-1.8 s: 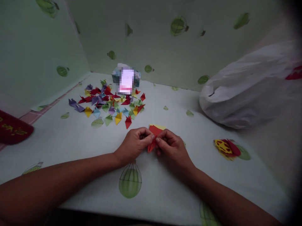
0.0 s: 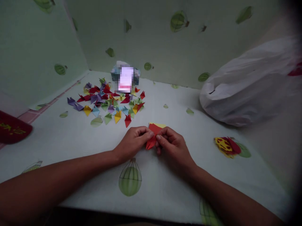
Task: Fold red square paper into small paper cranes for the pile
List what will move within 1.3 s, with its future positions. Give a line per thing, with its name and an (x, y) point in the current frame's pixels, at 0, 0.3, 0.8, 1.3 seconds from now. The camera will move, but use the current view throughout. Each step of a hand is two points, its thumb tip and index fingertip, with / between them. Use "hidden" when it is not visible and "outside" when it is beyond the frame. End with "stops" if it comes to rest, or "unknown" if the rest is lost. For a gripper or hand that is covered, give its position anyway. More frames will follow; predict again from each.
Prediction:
left hand: (155, 133)/(153, 141) (157, 138)/(154, 141) (158, 144)/(154, 144) (160, 144)/(155, 142)

